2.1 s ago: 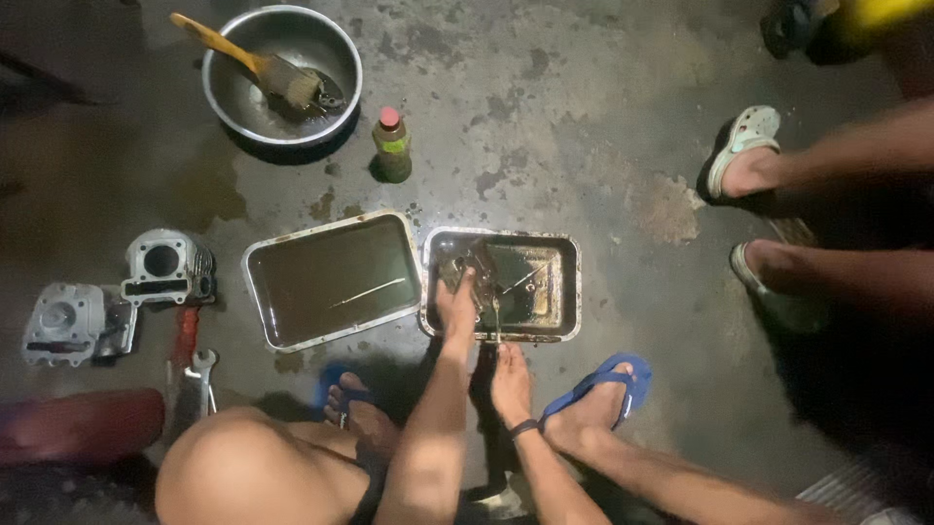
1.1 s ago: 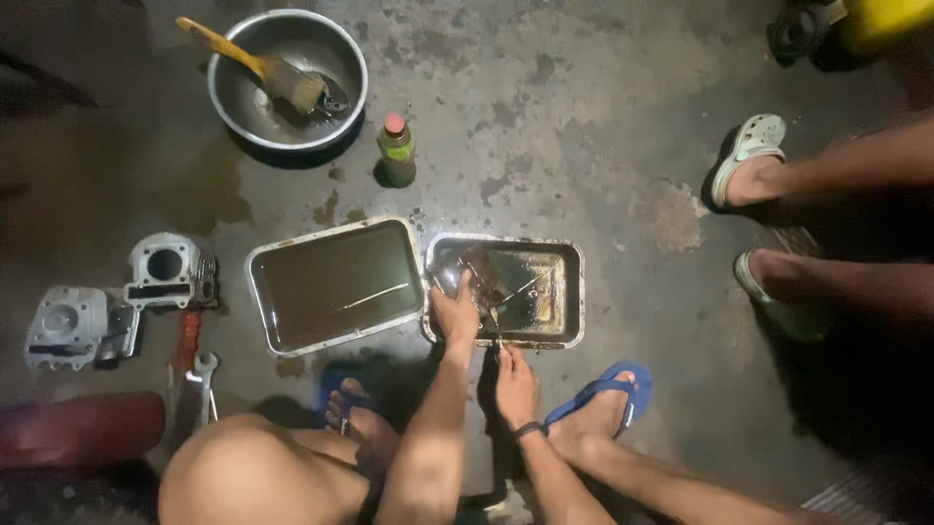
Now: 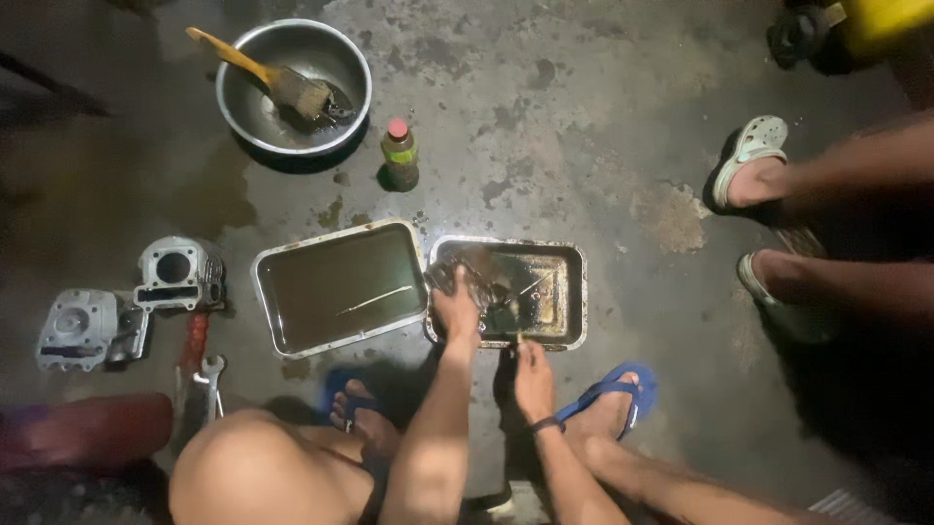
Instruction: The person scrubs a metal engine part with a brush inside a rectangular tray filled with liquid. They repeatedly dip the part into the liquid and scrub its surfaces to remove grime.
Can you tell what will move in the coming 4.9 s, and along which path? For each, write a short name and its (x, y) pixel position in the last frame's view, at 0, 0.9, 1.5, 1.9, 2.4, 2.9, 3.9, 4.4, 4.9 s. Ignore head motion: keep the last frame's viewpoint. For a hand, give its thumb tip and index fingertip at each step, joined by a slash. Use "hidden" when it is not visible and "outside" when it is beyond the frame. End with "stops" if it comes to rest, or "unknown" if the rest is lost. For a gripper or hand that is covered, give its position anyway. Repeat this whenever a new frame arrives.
grimy metal engine part: (466, 277) (484, 295) (487, 292) (486, 290) (486, 287) (489, 288) (490, 288) (483, 292) (484, 295)
small thin scrubbing brush: (518, 330) (525, 317) (514, 311) (503, 291) (503, 287) (517, 287) (523, 292) (505, 289) (511, 302)
left hand: (463, 265)/(439, 291) (456, 278)/(461, 285) (457, 279)/(461, 283) (460, 278)/(460, 287) (458, 280)/(463, 286) (463, 276)/(463, 288) (458, 275)/(456, 290) (463, 278)/(464, 285) (465, 276)/(464, 285)
right hand: (526, 344)/(524, 341) (535, 335)/(536, 320) (523, 334)/(519, 318) (511, 317)/(506, 306) (511, 311)/(509, 301) (534, 313)/(528, 304) (549, 299)/(543, 296) (517, 314)/(513, 302) (522, 325)/(516, 315)

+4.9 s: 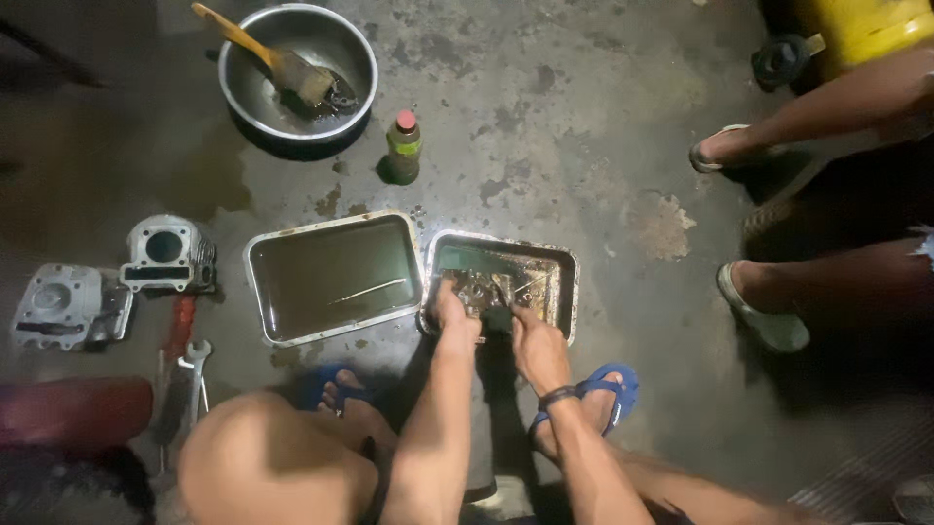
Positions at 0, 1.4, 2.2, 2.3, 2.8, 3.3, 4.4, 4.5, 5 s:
right hand: (516, 323)/(510, 313) (523, 323)/(515, 313) (511, 313)/(504, 304) (522, 315)/(514, 303) (528, 331)/(521, 321) (525, 344)/(519, 330) (509, 323)/(503, 314) (516, 318)/(509, 308) (521, 323)/(513, 311)

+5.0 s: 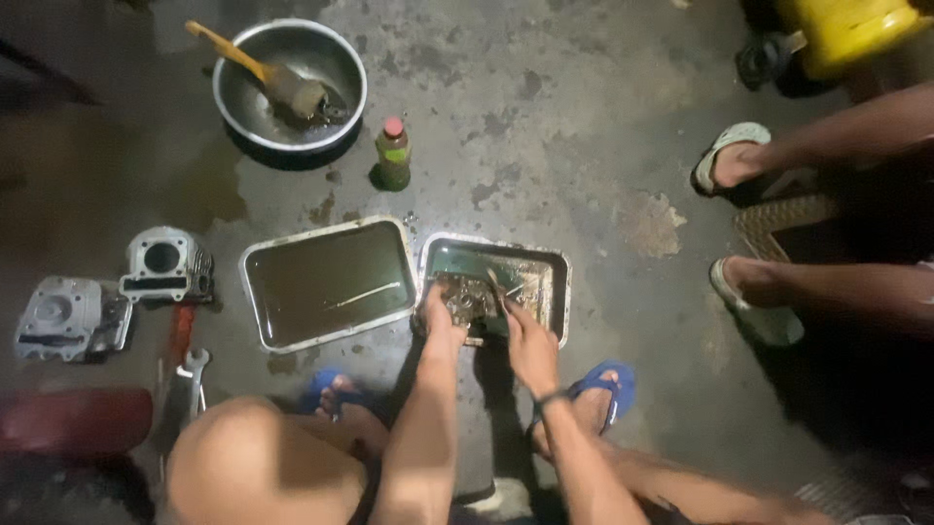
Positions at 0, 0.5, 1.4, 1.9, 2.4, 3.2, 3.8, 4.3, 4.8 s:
grimy metal engine part: (464, 298) (462, 293) (472, 289) (472, 286) (476, 286) (481, 282) (475, 285) (479, 279) (492, 277)
small thin scrubbing brush: (501, 293) (484, 315) (491, 303) (496, 293) (508, 289) (496, 304) (490, 304) (503, 327) (523, 307)
left hand: (448, 281)/(455, 286) (444, 277)/(451, 282) (447, 280)/(451, 287) (440, 278)/(451, 282) (441, 280)/(447, 286) (444, 277)/(447, 294) (489, 311)/(456, 263) (484, 296)/(473, 268) (488, 292)/(488, 266)
right hand: (513, 320)/(505, 308) (493, 336)/(487, 322) (500, 327)/(497, 314) (504, 316)/(498, 304) (519, 320)/(513, 304) (505, 327)/(499, 312) (498, 327)/(492, 312) (508, 346)/(509, 345) (529, 329)/(525, 317)

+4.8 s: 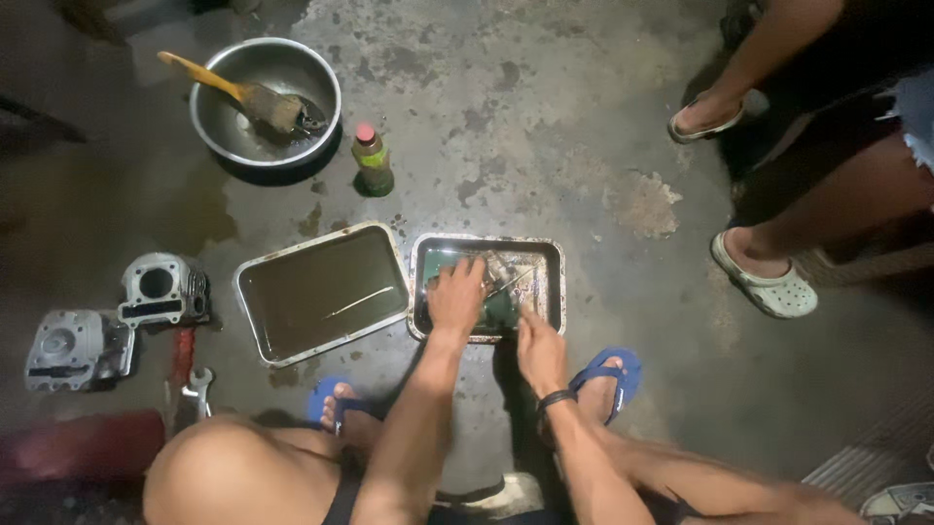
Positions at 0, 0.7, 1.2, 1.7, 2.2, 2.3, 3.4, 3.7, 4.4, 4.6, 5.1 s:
grimy metal engine part: (486, 274) (486, 272) (477, 274) (464, 280) (465, 287) stops
small thin scrubbing brush: (518, 302) (514, 298) (499, 299) (473, 298) (479, 296) (475, 303) (479, 314) (479, 317) (484, 314) (479, 310) (486, 310)
left hand: (484, 289)/(480, 263) (484, 289)/(476, 268) (476, 295)/(468, 265) (462, 299)/(451, 273) (464, 308)/(452, 274) (465, 310)/(450, 273) (461, 315)/(446, 277) (458, 317)/(448, 278) (460, 312)/(446, 277) (457, 312)/(446, 275) (464, 308)/(447, 276)
right hand: (524, 323)/(521, 311) (524, 320)/(517, 306) (515, 322)/(509, 311) (489, 319)/(480, 306) (504, 310)/(500, 302) (497, 313)/(495, 307) (500, 324)/(500, 317) (495, 327)/(496, 318) (502, 322)/(504, 316) (495, 320)/(495, 315) (502, 320)/(504, 314)

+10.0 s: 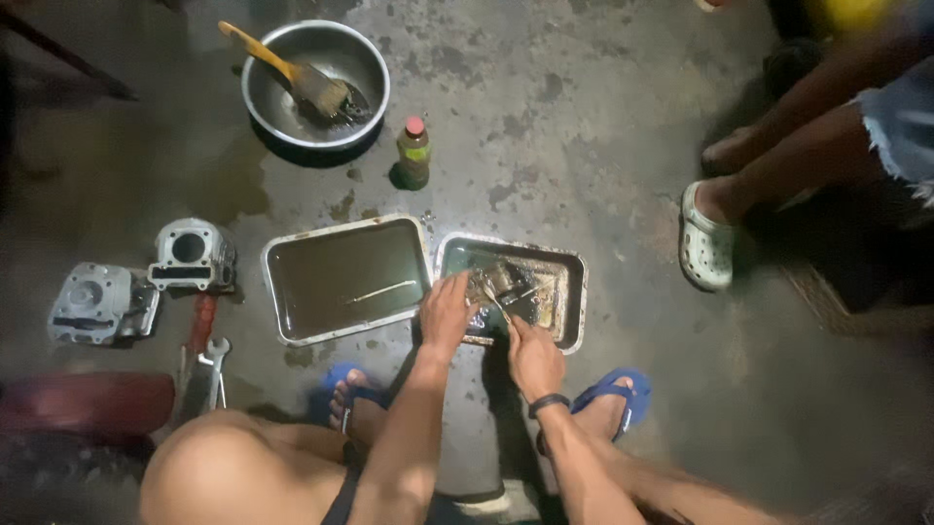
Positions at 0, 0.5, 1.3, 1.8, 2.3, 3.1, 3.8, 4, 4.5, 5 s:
small thin scrubbing brush: (501, 306) (501, 302) (501, 307) (502, 315) (536, 316) (501, 297) stops
right hand: (511, 329)/(513, 321) (513, 321)/(513, 314) (513, 325)/(511, 318) (515, 334)/(514, 327) (549, 332)/(549, 328) (507, 325)/(506, 315) (511, 323)/(502, 310) (510, 331)/(501, 318) (507, 324)/(497, 311) (509, 326)/(504, 310)

